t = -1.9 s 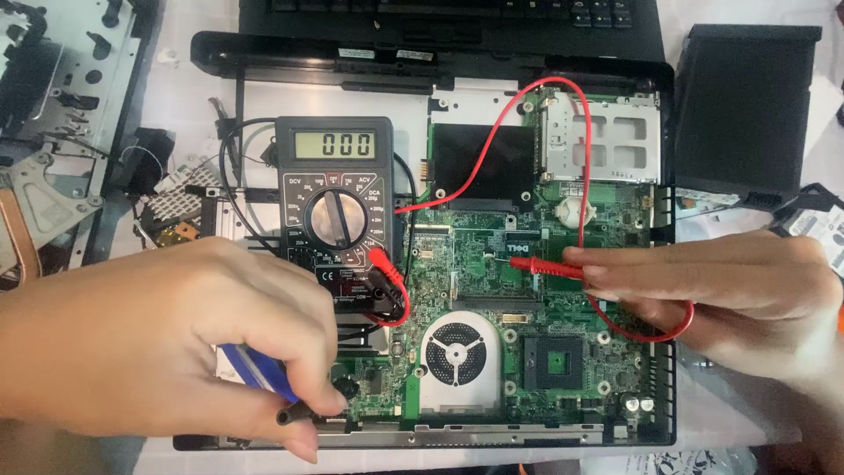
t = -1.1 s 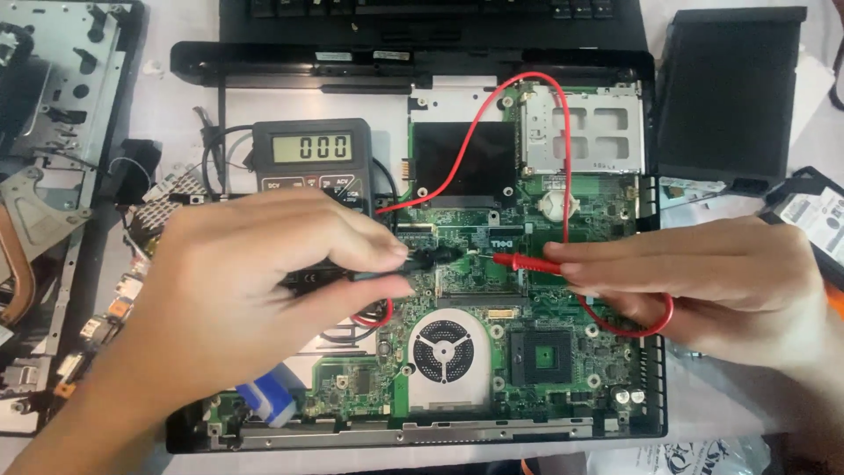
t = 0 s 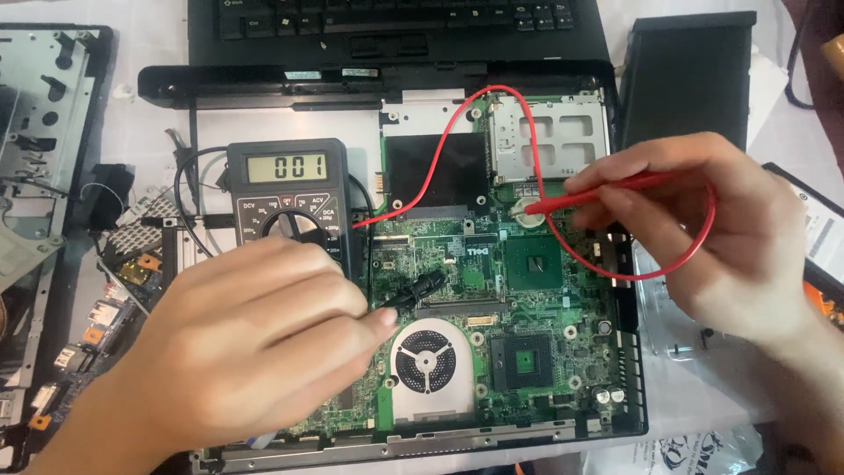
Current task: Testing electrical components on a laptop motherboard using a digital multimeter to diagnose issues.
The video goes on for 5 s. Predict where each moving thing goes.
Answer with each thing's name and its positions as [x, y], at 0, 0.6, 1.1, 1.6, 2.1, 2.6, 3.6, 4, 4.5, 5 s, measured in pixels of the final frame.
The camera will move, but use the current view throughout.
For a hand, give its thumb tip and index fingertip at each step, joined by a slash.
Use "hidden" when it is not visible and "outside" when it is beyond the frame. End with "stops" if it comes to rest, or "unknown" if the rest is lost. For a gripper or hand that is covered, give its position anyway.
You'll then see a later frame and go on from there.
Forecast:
red multimeter probe: [588, 197] [637, 196] [623, 208] [614, 214] stops
black multimeter probe: [405, 298] [404, 298] [402, 296] [398, 300] [395, 298] [395, 297] [353, 289] [354, 292] [350, 286] hidden
left hand: [389, 313]/[331, 346] [388, 307]/[325, 348] [389, 308]/[320, 349] [389, 316]/[319, 357] [381, 309]/[314, 353] [383, 307]/[313, 354] [334, 280]/[321, 292] [346, 284]/[313, 294] [360, 290]/[299, 294] [361, 294]/[304, 296]
right hand: [616, 200]/[611, 173] [659, 172]/[669, 146] [659, 215]/[659, 180] [628, 204]/[593, 223] [623, 209]/[588, 223] [624, 209]/[593, 231] [642, 211]/[626, 191] [620, 204]/[600, 224] [617, 205]/[589, 212] [621, 208]/[605, 219]

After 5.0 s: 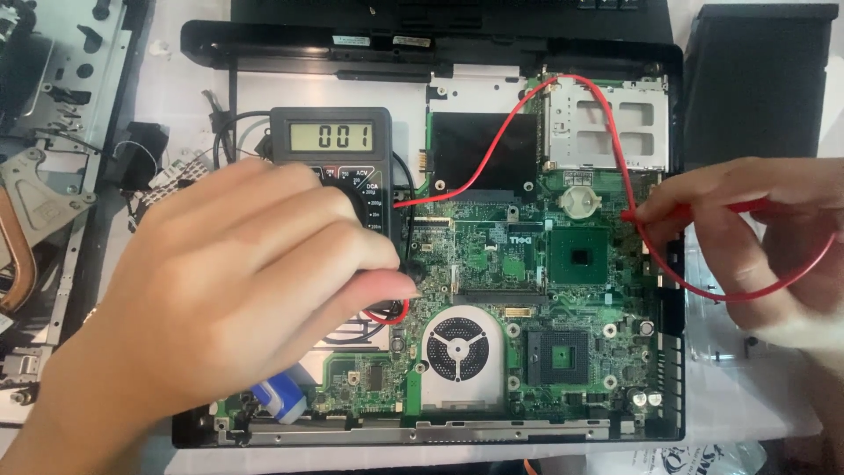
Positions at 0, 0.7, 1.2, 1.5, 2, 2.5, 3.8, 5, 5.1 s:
left hand: [416, 277]/[355, 275] [434, 293]/[386, 283] [435, 292]/[386, 287] [435, 295]/[385, 281] [431, 296]/[388, 286] [433, 296]/[386, 285] [435, 289]/[374, 288] [425, 281]/[369, 280] [425, 284]/[374, 285]
right hand: [690, 206]/[665, 217] [689, 200]/[658, 206] [692, 205]/[659, 208] [697, 207]/[668, 209] [690, 204]/[667, 216] [691, 202]/[664, 212] [698, 204]/[673, 199] [697, 199]/[666, 197] [709, 212]/[693, 183]

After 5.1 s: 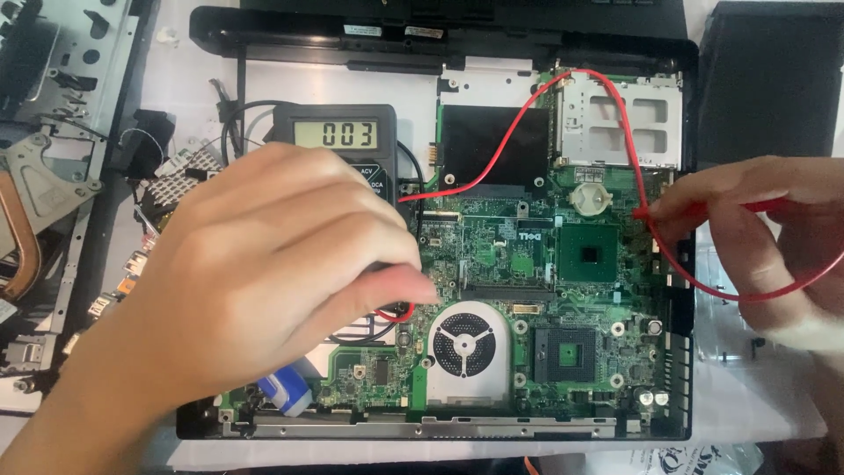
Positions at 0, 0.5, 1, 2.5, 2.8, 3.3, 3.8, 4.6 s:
left hand: [437, 278]/[385, 278] [434, 285]/[388, 287] [438, 280]/[386, 280] [439, 272]/[398, 270] [444, 260]/[405, 263] [442, 262]/[405, 259] [450, 283]/[415, 255] [432, 254]/[406, 254]
right hand: [723, 211]/[707, 181] [703, 196]/[656, 201] [709, 204]/[677, 201] [709, 204]/[675, 211] [702, 213]/[673, 215] [704, 206]/[663, 216] [711, 207]/[679, 225] [720, 207]/[694, 224]

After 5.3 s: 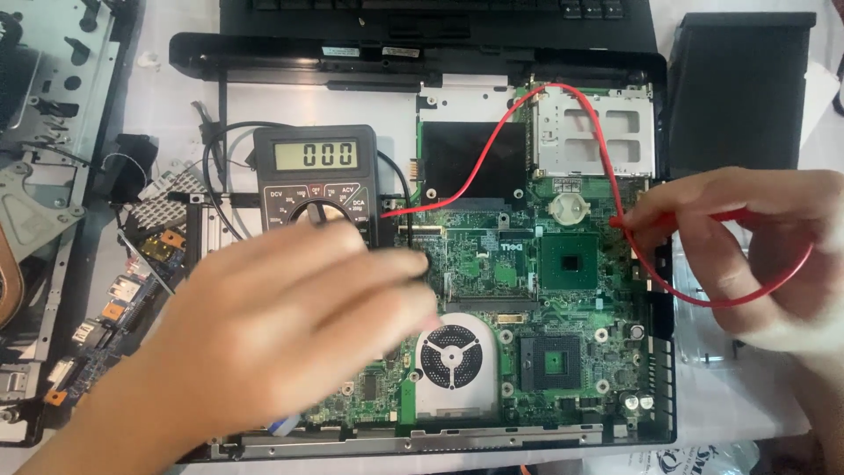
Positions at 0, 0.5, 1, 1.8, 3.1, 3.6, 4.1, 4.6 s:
black multimeter probe: [402, 295] [413, 313] [410, 317] [415, 325] [412, 327] [416, 322] [423, 318] [424, 318]
left hand: [429, 295]/[401, 308] [420, 328]/[406, 336] [424, 331]/[399, 343] [436, 339]/[406, 358] [420, 342]/[406, 353] [427, 332]/[400, 353] stops
right hand: [699, 216]/[676, 204] [678, 214]/[644, 225] [686, 220]/[660, 217] [686, 219]/[666, 217] [670, 214]/[633, 220] [674, 215]/[640, 216] [677, 219]/[643, 217] [674, 216]/[633, 212]

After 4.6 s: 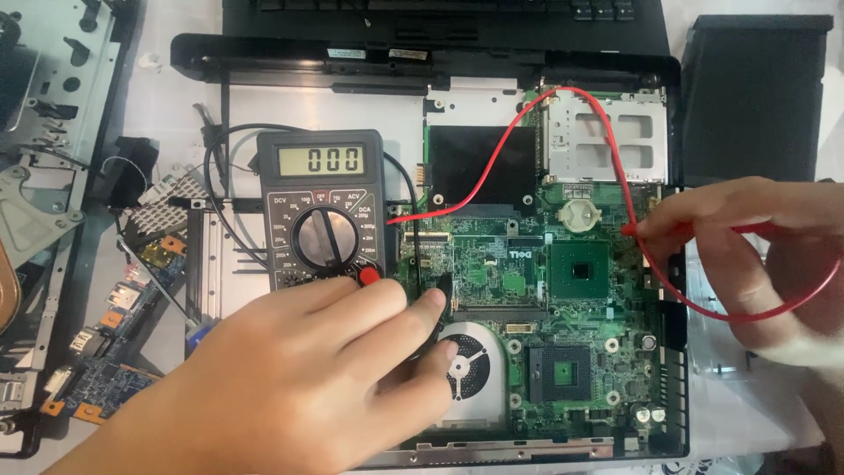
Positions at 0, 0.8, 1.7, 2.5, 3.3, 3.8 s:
black multimeter probe: [433, 330] [437, 325] [446, 324] [462, 334] stops
left hand: [438, 348]/[409, 370] [445, 345]/[406, 364] [452, 363]/[426, 358] [444, 350]/[430, 367] [458, 368]/[436, 372] [453, 373]/[441, 368]
right hand: [690, 224]/[645, 218] [696, 225]/[665, 227] [703, 233]/[669, 224] [704, 231]/[678, 217] [701, 228]/[654, 220] [643, 224]/[637, 248]

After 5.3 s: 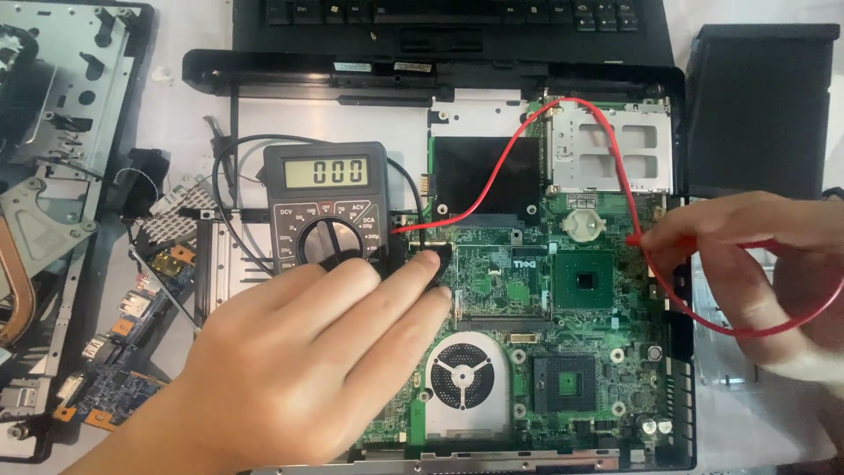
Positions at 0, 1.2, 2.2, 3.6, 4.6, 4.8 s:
left hand: [437, 314]/[415, 311] [432, 310]/[416, 308] [429, 317]/[418, 307] [430, 335]/[426, 313] [436, 324]/[426, 317] [434, 290]/[405, 331]
right hand: [697, 234]/[650, 233] [697, 237]/[655, 230] [699, 215]/[654, 232] [718, 243]/[675, 231] [713, 239]/[684, 219] [707, 241]/[670, 232]

